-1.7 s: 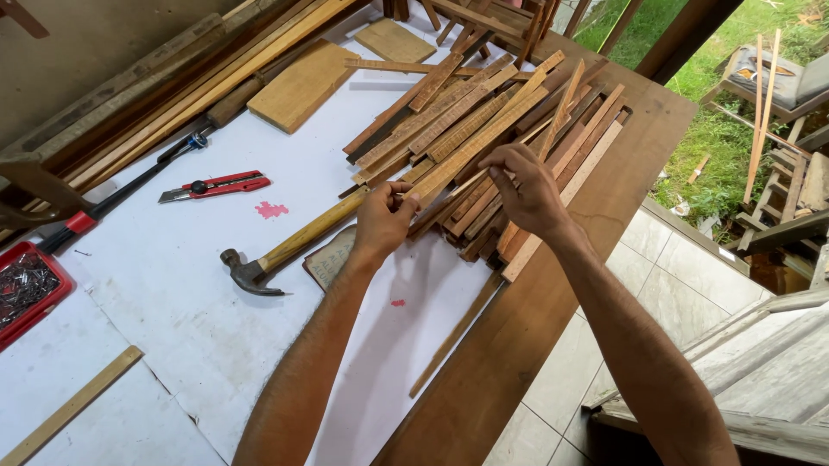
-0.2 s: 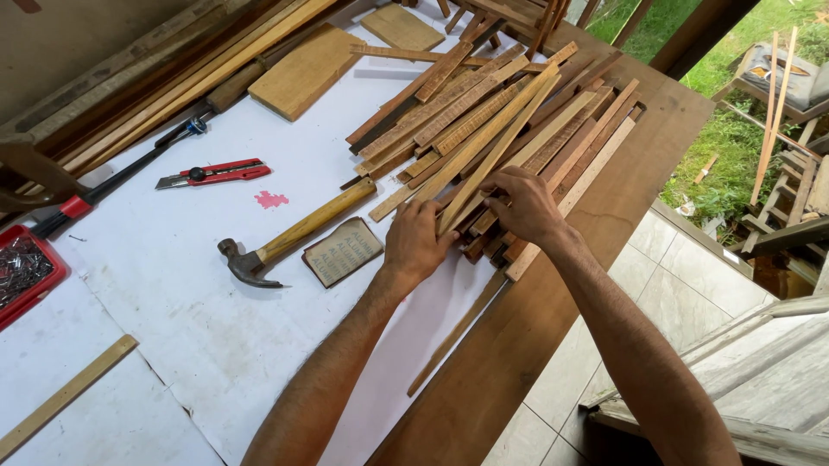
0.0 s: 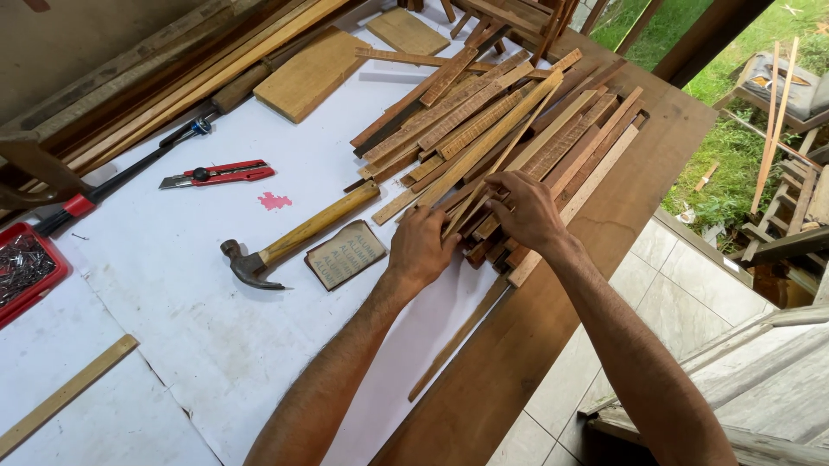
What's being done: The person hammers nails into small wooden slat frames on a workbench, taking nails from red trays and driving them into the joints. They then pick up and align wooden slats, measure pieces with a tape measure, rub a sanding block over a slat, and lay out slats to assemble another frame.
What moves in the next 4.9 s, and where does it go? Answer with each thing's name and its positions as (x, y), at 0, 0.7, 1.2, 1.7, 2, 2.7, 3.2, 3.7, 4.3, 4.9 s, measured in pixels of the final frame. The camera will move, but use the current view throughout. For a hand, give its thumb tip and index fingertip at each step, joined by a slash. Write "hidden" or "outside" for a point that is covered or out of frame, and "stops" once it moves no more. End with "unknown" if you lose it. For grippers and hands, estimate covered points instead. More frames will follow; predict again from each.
light brown wooden slat: (482, 145) (485, 141) (480, 138) (460, 144) (417, 161) (162, 334) outside outside outside outside
wide pale yellow wooden slat: (503, 157) (513, 158) (518, 164) (507, 189) stops
left hand: (459, 238)/(445, 222) (434, 213)/(417, 201) (431, 212)/(426, 203) (399, 202)/(394, 202) (340, 226)/(334, 226) (0, 443)/outside outside outside outside outside
right hand: (485, 202)/(484, 187) (479, 189)/(474, 182) (472, 188)/(469, 181) (461, 198)/(460, 169) (415, 208)/(408, 164) (212, 292)/(220, 275) outside outside outside outside

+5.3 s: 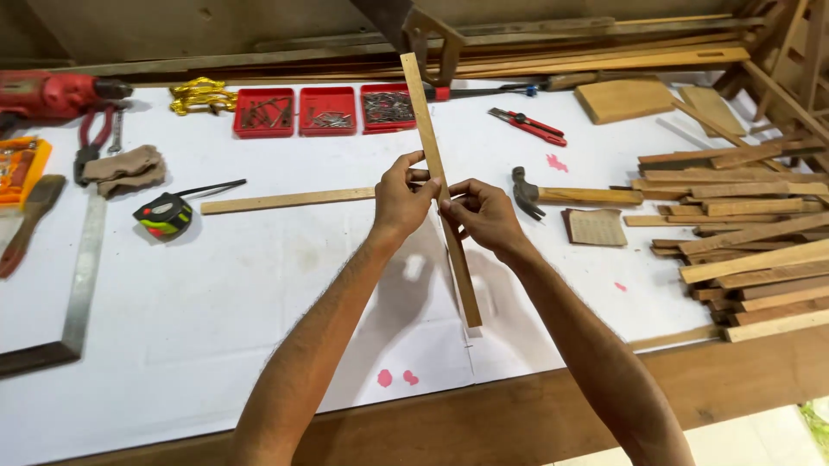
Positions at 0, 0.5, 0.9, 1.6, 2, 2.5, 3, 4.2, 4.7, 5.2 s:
light brown wooden slat: (442, 193) (466, 230) (444, 218) (440, 208) (442, 209) (441, 201) stops
folded sandpaper: (595, 228) (595, 228) (595, 228) (595, 228) (595, 228) (595, 228) (566, 223) (537, 195) (401, 237) (372, 272)
left hand: (437, 180)/(426, 155) (457, 225)/(451, 200) (431, 211)/(431, 187) (428, 182)/(426, 159) (431, 191)/(429, 166) (422, 224)/(435, 209) (512, 217)/(517, 204) (547, 195)/(535, 178) (375, 215)/(376, 217) (266, 235)/(255, 219)
right hand: (445, 202)/(444, 197) (464, 230)/(468, 209) (441, 214)/(444, 195) (432, 185)/(437, 166) (448, 192)/(443, 176) (467, 210)/(460, 202) (549, 222)/(557, 207) (590, 181)/(577, 175) (415, 208)/(411, 196) (330, 217)/(323, 204)

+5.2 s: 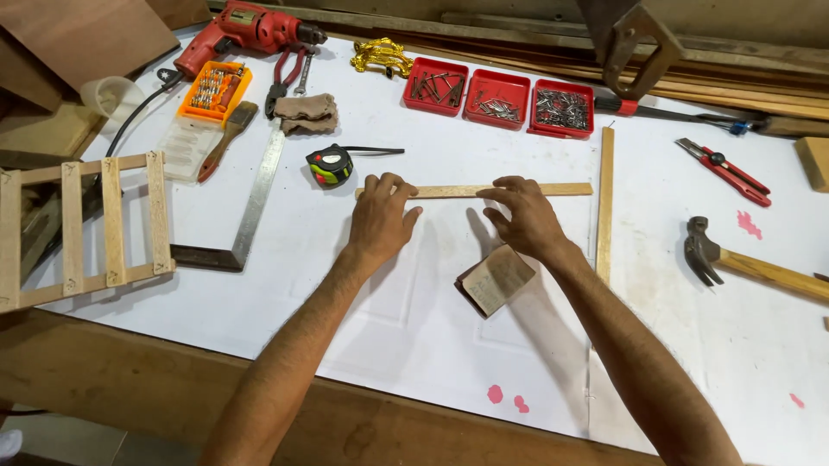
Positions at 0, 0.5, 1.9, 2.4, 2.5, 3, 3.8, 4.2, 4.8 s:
pale wooden slat with nail holes: (474, 192) (445, 174) (412, 171) stops
folded sandpaper: (496, 280) (496, 280) (502, 276) (571, 197) (587, 195) (582, 195) (616, 251) (590, 249) (600, 191)
black and green tape measure: (329, 166) (325, 141) (310, 133) stops
left hand: (421, 214)/(415, 196) (351, 170)/(347, 159) (509, 299)/(511, 248) (568, 163)/(574, 173) (589, 165)/(602, 180) (573, 161)/(585, 183) (617, 276)/(633, 253) (575, 263)/(590, 243) (592, 193)/(598, 187)
right hand: (484, 215)/(482, 199) (444, 183)/(439, 174) (526, 268)/(527, 248) (644, 181)/(617, 187) (661, 167)/(615, 189) (642, 162)/(607, 176) (642, 275)/(629, 251) (611, 275)/(608, 249) (616, 208)/(616, 190)

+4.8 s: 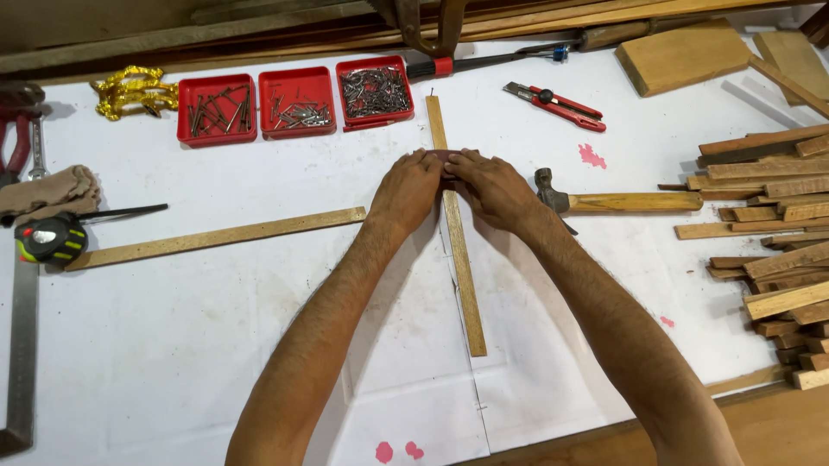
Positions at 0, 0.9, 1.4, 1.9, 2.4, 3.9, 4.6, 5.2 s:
folded sandpaper: (446, 166) (448, 211) (442, 155) (454, 258) (443, 175) (443, 156) (448, 255) (442, 138)
left hand: (428, 180)/(433, 171) (439, 240)/(444, 209) (430, 178)/(433, 159) (442, 290)/(449, 258) (431, 201)/(435, 176) (428, 180)/(433, 157) (434, 294)/(446, 257) (427, 165)/(432, 142)
right hand: (455, 189)/(451, 169) (465, 237)/(456, 208) (456, 177)/(447, 153) (473, 284)/(460, 253) (460, 201)/(446, 171) (458, 177)/(448, 150) (470, 282)/(459, 250) (456, 159)/(447, 130)

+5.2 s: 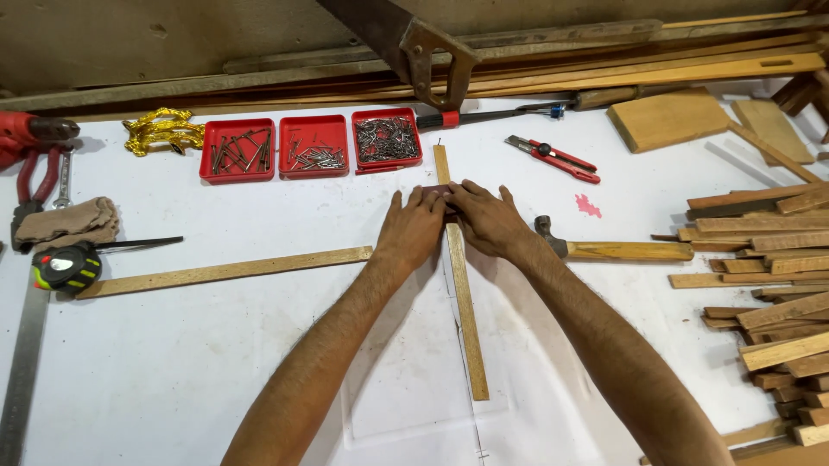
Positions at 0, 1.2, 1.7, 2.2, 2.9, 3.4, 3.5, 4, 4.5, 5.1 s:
light brown wooden slat: (460, 271) (460, 271) (460, 271) (460, 271) (460, 271) (460, 271) (454, 278) (462, 276) (413, 295) (362, 321)
folded sandpaper: (446, 199) (180, 376) (124, 372) (146, 370) (116, 384) stops
left hand: (430, 224)/(436, 202) (117, 366)/(133, 365) (94, 382)/(53, 364) (120, 383)/(83, 354) (361, 310)/(349, 279) (440, 307)/(439, 278) (441, 303)/(439, 281) (430, 299)/(430, 275) (339, 304)/(354, 298) (304, 344)/(307, 336)
right hand: (459, 219)/(451, 191) (189, 352)/(206, 343) (137, 371)/(152, 337) (161, 354)/(179, 315) (401, 305)/(408, 276) (451, 304)/(471, 275) (445, 306)/(471, 279) (459, 297)/(474, 281) (447, 311)/(441, 291) (394, 332)/(386, 312)

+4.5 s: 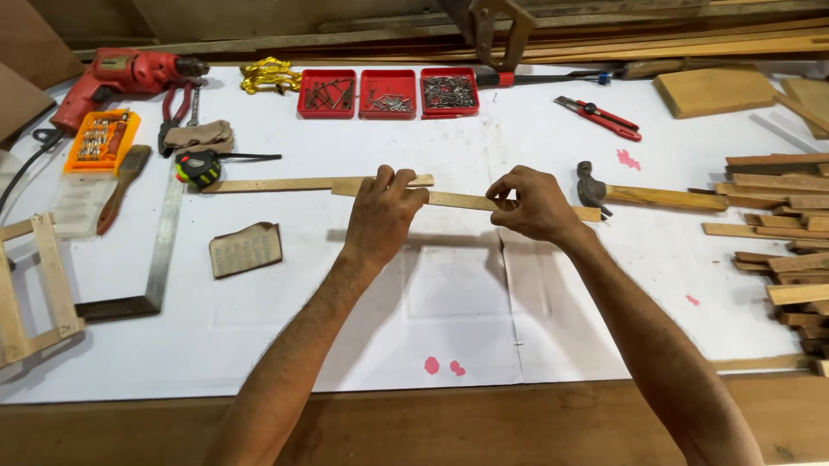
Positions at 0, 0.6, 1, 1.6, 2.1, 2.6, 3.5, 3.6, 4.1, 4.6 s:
light brown wooden slat: (466, 202) (419, 230) (432, 232) stops
black and green tape measure: (198, 168) (198, 168) (198, 168) (174, 170) (191, 172) (221, 166) (448, 185) (458, 191) (472, 221) (488, 223)
left hand: (406, 200)/(419, 197) (373, 239)/(375, 235) (297, 213)/(296, 196) (174, 192)/(152, 165) (188, 192)/(147, 156) (212, 183)/(153, 142) (412, 235)/(387, 187) (395, 217)/(383, 198) (318, 242)/(308, 245) (320, 241)/(311, 243)
right hand: (495, 215)/(491, 198) (446, 237)/(440, 222) (360, 207)/(364, 202) (193, 188)/(205, 170) (184, 172)/(198, 157) (202, 188)/(203, 136) (422, 206)/(424, 180) (426, 212)/(425, 181) (448, 231)/(454, 222) (467, 228)/(463, 222)

